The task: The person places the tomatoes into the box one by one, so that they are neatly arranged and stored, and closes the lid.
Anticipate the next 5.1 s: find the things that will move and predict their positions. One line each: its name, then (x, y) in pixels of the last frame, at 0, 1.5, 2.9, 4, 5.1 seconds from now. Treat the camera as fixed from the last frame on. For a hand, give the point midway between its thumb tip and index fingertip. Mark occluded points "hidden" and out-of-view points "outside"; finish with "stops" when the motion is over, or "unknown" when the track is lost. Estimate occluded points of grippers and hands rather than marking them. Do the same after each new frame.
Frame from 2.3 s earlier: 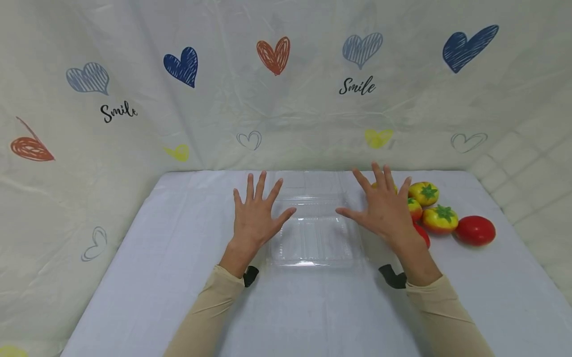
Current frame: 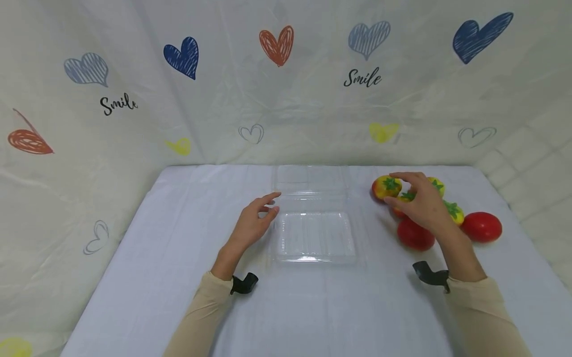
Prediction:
red-yellow tomato with green stem: (387, 188) (387, 187) (367, 175) (340, 186) (318, 202)
right hand: (396, 188) (390, 189) (374, 173) (348, 186) (327, 202)

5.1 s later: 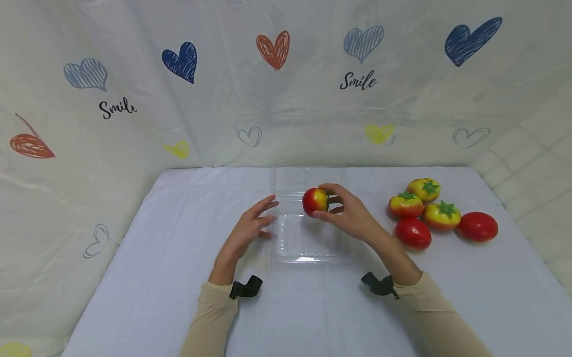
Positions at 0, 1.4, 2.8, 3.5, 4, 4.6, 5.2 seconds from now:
red-yellow tomato with green stem: (316, 202) (299, 212) (288, 216) stops
right hand: (324, 203) (307, 212) (295, 215) (304, 209) (319, 203) (340, 195) (363, 190)

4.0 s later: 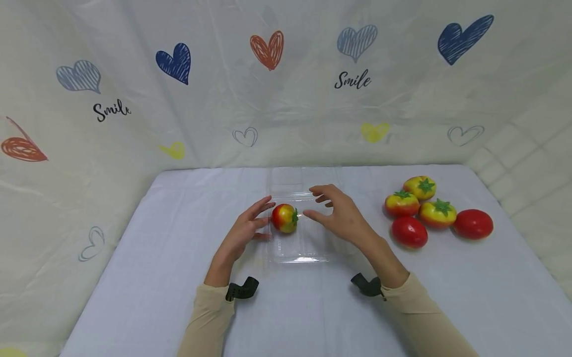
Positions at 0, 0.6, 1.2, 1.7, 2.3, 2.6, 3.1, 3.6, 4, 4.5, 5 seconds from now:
right hand: (315, 202) (336, 194) (359, 189) (375, 190) (400, 195) (410, 197) (422, 201) (420, 204) (410, 202) stops

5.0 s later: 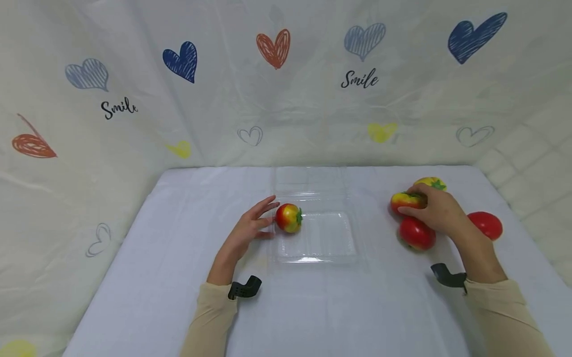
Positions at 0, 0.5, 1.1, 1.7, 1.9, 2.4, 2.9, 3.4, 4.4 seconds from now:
red-yellow tomato with green stem: (408, 203) (405, 202) (402, 195) (387, 194) (384, 193) (376, 193) (366, 197) (360, 200) (346, 210)
right hand: (413, 203) (410, 200) (407, 192) (394, 191) (390, 188) (380, 190) (375, 192) (367, 197) (352, 209)

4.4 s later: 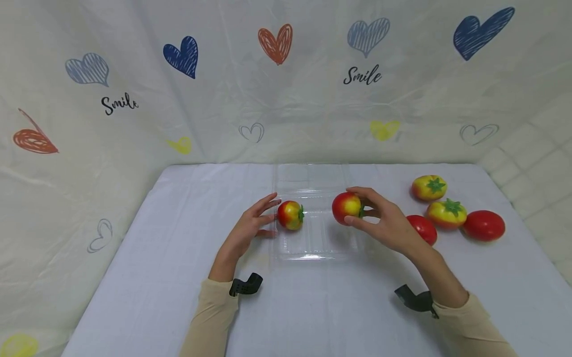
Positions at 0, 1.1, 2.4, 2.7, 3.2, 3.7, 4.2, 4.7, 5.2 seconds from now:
red-yellow tomato with green stem: (348, 208) (325, 226) (303, 237) (300, 238) (296, 240) (293, 240) stops
right hand: (354, 207) (332, 225) (310, 237) (307, 238) (307, 238) (303, 239) (300, 238) (303, 236) (318, 229)

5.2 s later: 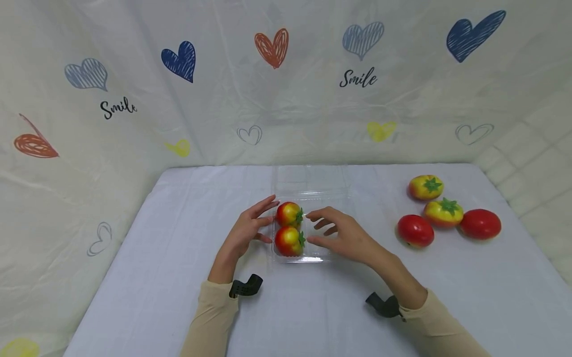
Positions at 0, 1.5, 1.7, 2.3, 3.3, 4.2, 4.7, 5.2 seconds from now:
right hand: (315, 230) (359, 219) (362, 218) (373, 216) (396, 217) (418, 221) (422, 224) (413, 233)

